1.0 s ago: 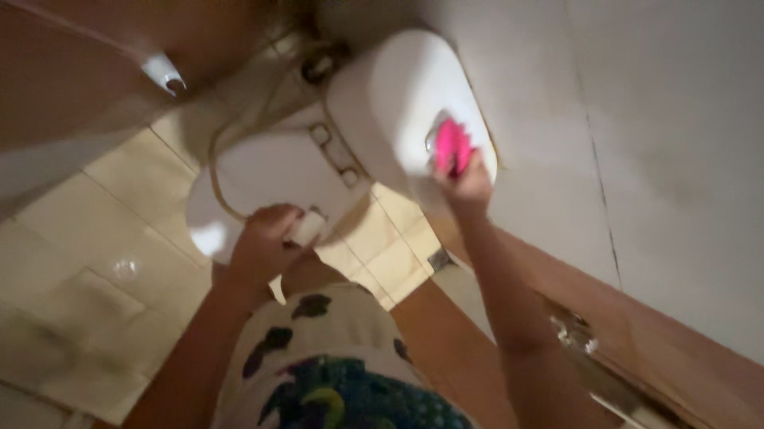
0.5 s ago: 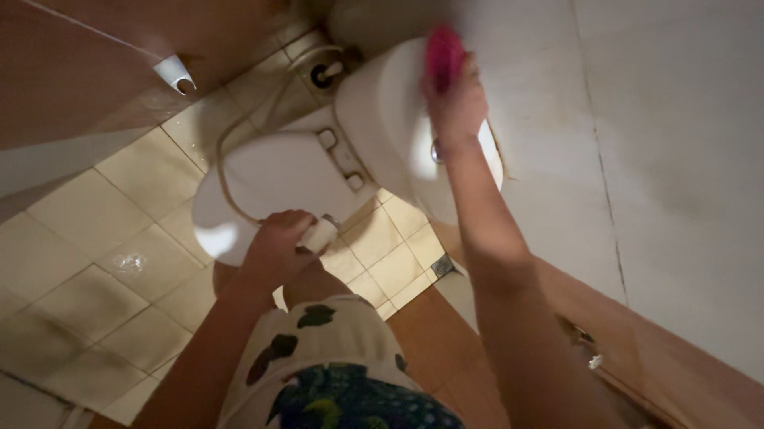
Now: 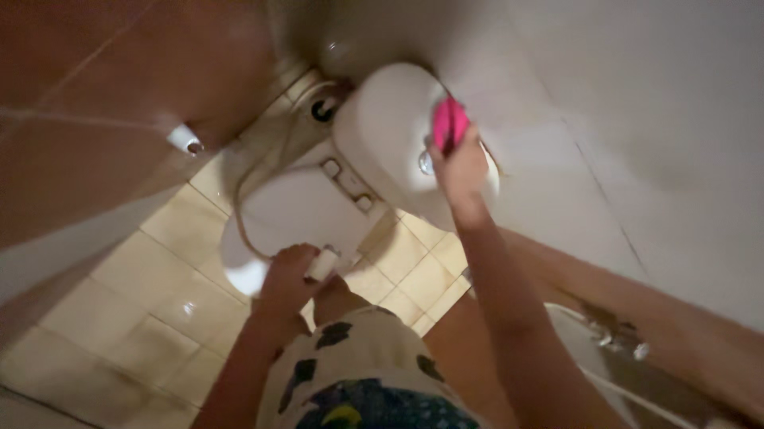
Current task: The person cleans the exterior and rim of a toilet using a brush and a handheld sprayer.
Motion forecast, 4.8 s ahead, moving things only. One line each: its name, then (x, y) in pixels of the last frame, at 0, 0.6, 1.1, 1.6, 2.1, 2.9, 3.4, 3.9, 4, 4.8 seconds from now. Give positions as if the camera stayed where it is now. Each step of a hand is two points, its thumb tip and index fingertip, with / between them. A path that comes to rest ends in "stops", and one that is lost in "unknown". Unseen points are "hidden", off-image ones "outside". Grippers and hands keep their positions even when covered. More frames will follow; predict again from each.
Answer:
pink scrub brush: (449, 125) (505, 169) (483, 170) (453, 183) (457, 190) (502, 184) (530, 195) (541, 207) (524, 177) (519, 170)
white handheld bidet sprayer: (321, 265) (347, 259) (279, 231) (199, 123) (205, 145) (283, 132) stops
left hand: (328, 287)/(319, 255) (324, 279)/(327, 245) (264, 229)/(260, 208) (207, 131)/(205, 110) (192, 139)/(209, 126) (391, 151)/(396, 89) (443, 179)/(439, 76) (438, 181)/(440, 76) (437, 182)/(439, 77) (435, 184)/(433, 80)
right hand: (431, 140)/(463, 126) (480, 170)/(516, 169) (441, 187)/(474, 177) (439, 194)/(475, 193) (446, 197)/(479, 195) (480, 195)/(517, 198) (507, 198)/(545, 188) (516, 205)/(545, 211) (511, 191)/(543, 190) (504, 186)/(543, 171)

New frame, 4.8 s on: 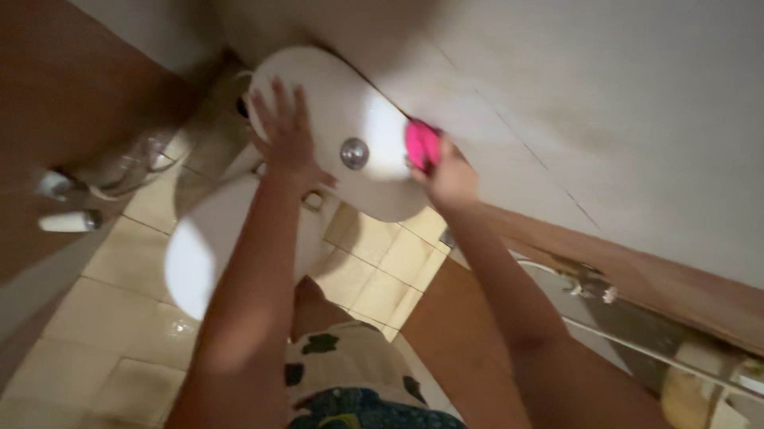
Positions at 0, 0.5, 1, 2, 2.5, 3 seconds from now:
pink scrub brush: (421, 145) (405, 143) (299, 125) (282, 142) (462, 201) (443, 218)
left hand: (339, 186)/(296, 87) (335, 196)/(282, 104) (349, 189)/(262, 154) (143, 410)/(132, 401) (288, 177)/(264, 108) (317, 175)/(283, 51)
right hand: (411, 166)/(446, 139) (393, 166)/(424, 138) (298, 138)/(311, 99) (287, 169)/(306, 147) (436, 205)/(459, 205) (423, 219)/(454, 225)

